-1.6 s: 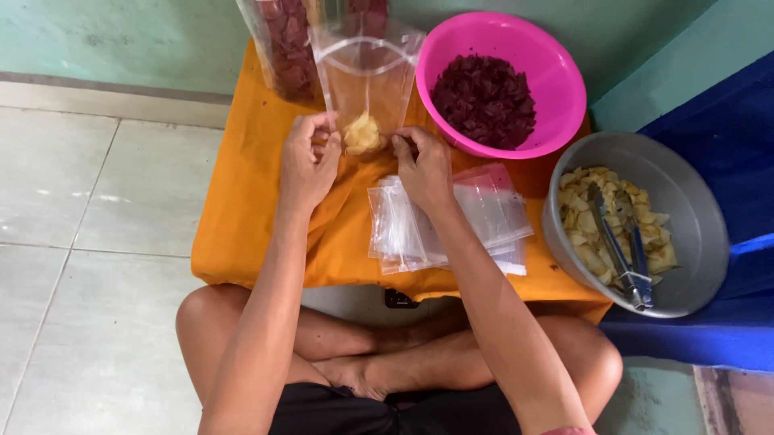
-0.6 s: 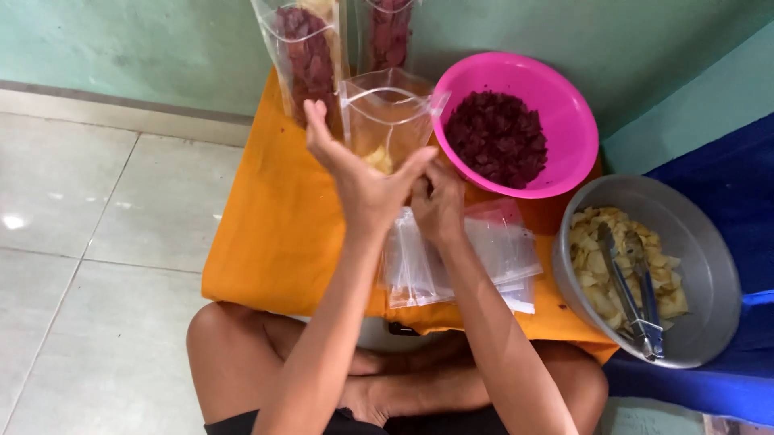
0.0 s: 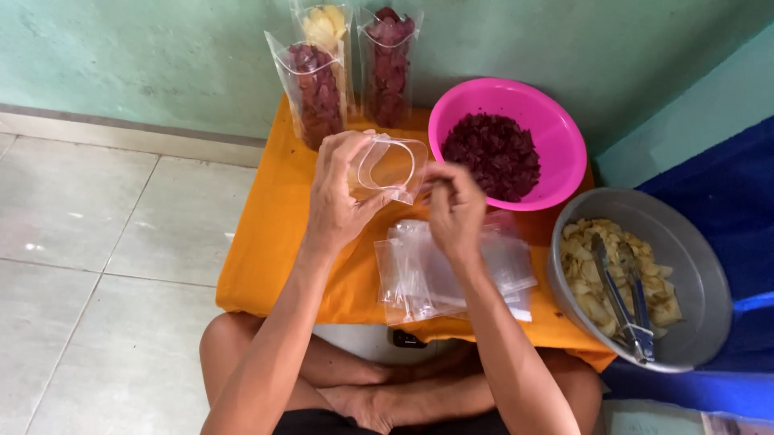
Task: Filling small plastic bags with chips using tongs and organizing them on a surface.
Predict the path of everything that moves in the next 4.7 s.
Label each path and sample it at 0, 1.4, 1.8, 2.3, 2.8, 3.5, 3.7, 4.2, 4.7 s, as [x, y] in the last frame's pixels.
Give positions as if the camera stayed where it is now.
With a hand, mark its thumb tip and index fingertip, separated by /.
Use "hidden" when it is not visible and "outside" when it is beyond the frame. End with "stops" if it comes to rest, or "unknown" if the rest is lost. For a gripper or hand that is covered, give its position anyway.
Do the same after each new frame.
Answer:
clear zip bag with a few yellow chips: [385, 169] [526, 251] [543, 252] [546, 255] [543, 256] [532, 253] [522, 242] stops
metal tongs: [625, 300] [724, 268] [647, 227] [617, 264] [712, 261] [692, 279] outside [687, 248] [722, 277]
left hand: [405, 186]/[374, 136] [558, 304]/[564, 217] [569, 305]/[577, 215] [568, 308]/[587, 221] [559, 305]/[590, 215] [554, 301]/[579, 205] [533, 284]/[564, 194] [538, 278]/[559, 185] [538, 280]/[559, 191]
right hand: [444, 179]/[424, 171] [708, 272]/[754, 226] [683, 261]/[708, 223] [609, 270]/[595, 237] [675, 262]/[674, 245] [644, 305]/[652, 268] [720, 258]/[741, 230] [702, 243]/[694, 225] [668, 271]/[702, 258]

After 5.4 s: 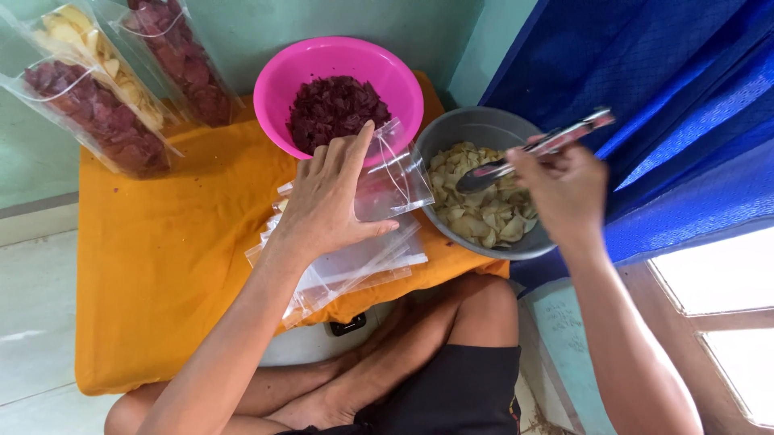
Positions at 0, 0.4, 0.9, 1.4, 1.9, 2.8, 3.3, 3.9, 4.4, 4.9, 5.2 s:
clear zip bag with a few yellow chips: [365, 185] [367, 187] [345, 183] [364, 186] [380, 185] [381, 187] [377, 185] [367, 178] [366, 167] [378, 178] [383, 181]
metal tongs: [536, 149] [530, 126] [422, 133] [536, 100] [574, 139] [579, 121] [458, 141] [514, 114] [543, 143] [557, 137] [550, 119]
left hand: [390, 227]/[368, 124] [398, 234]/[367, 126] [359, 241]/[298, 152] [374, 236]/[339, 167] [366, 222]/[340, 165] [372, 231]/[336, 163] [372, 229]/[334, 163] [367, 230]/[323, 160] [368, 233]/[326, 162] [369, 234]/[327, 163] [364, 243]/[332, 165]
right hand: [512, 156]/[532, 143] [535, 118]/[535, 110] [391, 154]/[401, 121] [525, 108]/[539, 78] [551, 152]/[569, 133] [581, 107]/[589, 113] [449, 132]/[465, 128] [519, 110]/[524, 100] [521, 149]/[547, 134] [545, 130]/[562, 127] [544, 112]/[556, 109]

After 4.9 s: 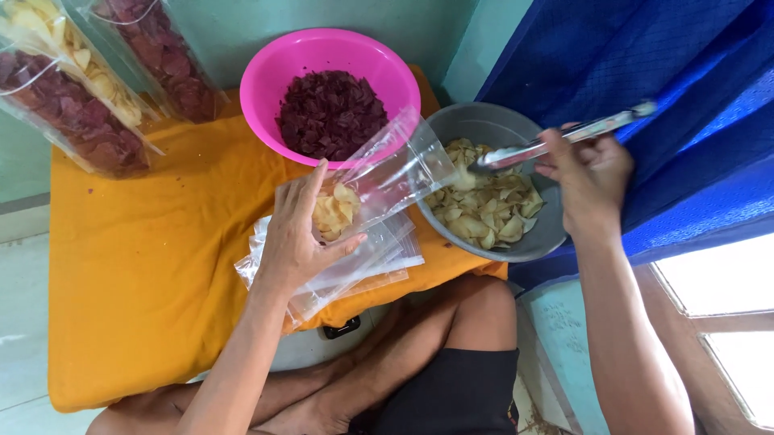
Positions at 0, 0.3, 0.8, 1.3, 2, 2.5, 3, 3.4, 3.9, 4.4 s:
metal tongs: [562, 137] [557, 119] [561, 134] [552, 168] [559, 167] [559, 168] [573, 155] [561, 122] [494, 115] [553, 163]
left hand: [369, 238]/[326, 165] [364, 247]/[330, 166] [364, 236]/[327, 164] [365, 239]/[335, 165] [365, 240]/[338, 166] [364, 239]/[337, 169] [367, 235]/[337, 170] [367, 242]/[338, 175] [362, 231]/[327, 167] [366, 234]/[332, 170]
right hand: [551, 129]/[568, 127] [551, 112]/[563, 109] [547, 135]/[561, 121] [542, 168]/[546, 161] [560, 158]/[557, 162] [552, 166]/[553, 160] [571, 140]/[578, 141] [577, 102]/[582, 110] [487, 116]/[507, 105] [542, 161]/[557, 149]

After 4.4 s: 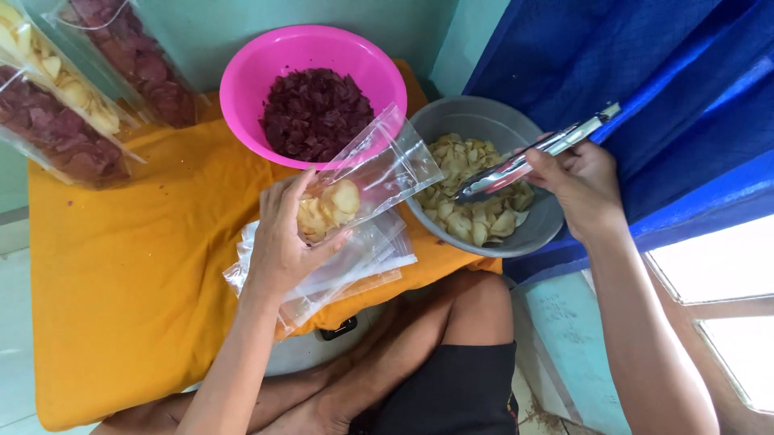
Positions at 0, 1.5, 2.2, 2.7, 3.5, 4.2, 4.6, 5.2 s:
clear zip bag with a few yellow chips: [366, 178] [368, 179] [369, 178] [369, 180] [354, 171] [251, 180] [268, 168] [210, 154]
metal tongs: [538, 152] [537, 152] [537, 148] [541, 141] [433, 114] [514, 103] [451, 181] [459, 179]
left hand: [352, 234]/[314, 170] [351, 237]/[315, 169] [355, 234]/[319, 172] [355, 235]/[319, 172] [351, 231]/[305, 167] [308, 208]/[244, 183] [321, 205]/[250, 180] [184, 200]/[181, 195]
right hand: [527, 151]/[542, 138] [526, 172]/[528, 141] [524, 158]/[527, 136] [529, 144]/[534, 127] [423, 100]/[442, 99] [493, 114]/[509, 89] [443, 197]/[434, 165] [253, 172]/[245, 167]

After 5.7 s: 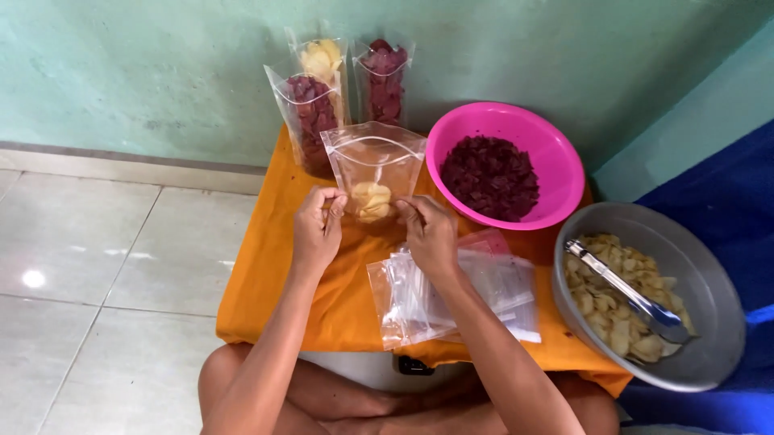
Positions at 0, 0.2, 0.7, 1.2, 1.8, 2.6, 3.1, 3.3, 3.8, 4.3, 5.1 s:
clear zip bag with a few yellow chips: [373, 173] [382, 168] [367, 167] [355, 167] [367, 161] [439, 139] [400, 168] [398, 166] [429, 172] [511, 242] [500, 248]
metal tongs: [628, 291] [628, 291] [628, 291] [628, 291] [628, 291] [628, 291] [628, 291] [628, 291] [628, 291] [652, 271] [738, 282]
left hand: [345, 198]/[348, 198] [354, 199]/[356, 201] [403, 217]/[319, 155] [380, 184]/[343, 151] [387, 213]/[343, 159] [371, 209]/[364, 171] [343, 194]/[348, 172] [341, 188]/[344, 168] [453, 207]/[417, 127] [519, 270]/[528, 202] [516, 287]/[531, 216]
right hand: [397, 202]/[392, 204] [394, 206]/[392, 207] [392, 210]/[392, 209] [391, 212]/[396, 192] [401, 208]/[405, 181] [481, 136]/[483, 147] [419, 167]/[423, 166] [420, 176]/[426, 172] [475, 210]/[492, 153] [653, 278]/[653, 270] [696, 288]/[725, 265]

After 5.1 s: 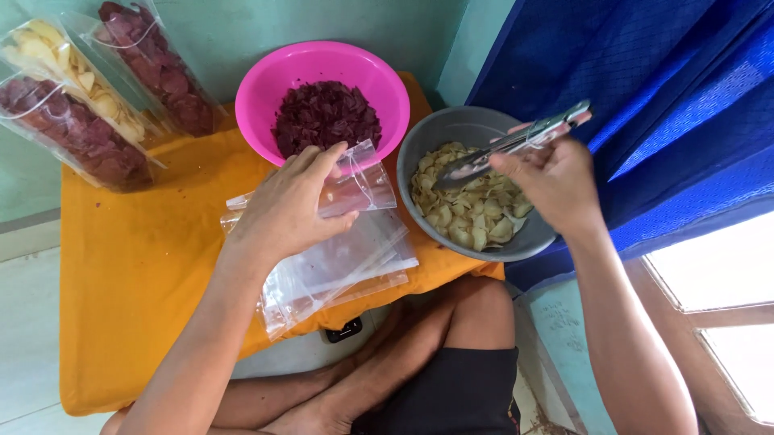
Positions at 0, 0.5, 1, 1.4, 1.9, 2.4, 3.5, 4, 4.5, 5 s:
clear zip bag with a few yellow chips: [322, 193] [319, 196] [327, 181] [306, 139] [333, 162] [346, 164] [380, 177] [385, 181] [361, 179] [393, 182]
metal tongs: [515, 144] [513, 148] [483, 133] [526, 140] [526, 147] [559, 83] [563, 146] [581, 90] [567, 114] [571, 140]
left hand: [350, 224]/[341, 151] [348, 222]/[339, 153] [355, 215]/[341, 132] [341, 168]/[269, 73] [358, 197]/[302, 112] [371, 208]/[314, 129] [387, 222]/[350, 151] [390, 228]/[343, 157] [374, 226]/[319, 162] [391, 237]/[352, 161]
right hand: [490, 163]/[510, 134] [490, 159]/[514, 140] [489, 123]/[495, 119] [506, 149]/[530, 130] [513, 153]/[523, 149] [578, 77]/[573, 68] [543, 165]/[554, 152] [574, 91]/[583, 72] [550, 122]/[567, 104] [548, 155]/[566, 130]

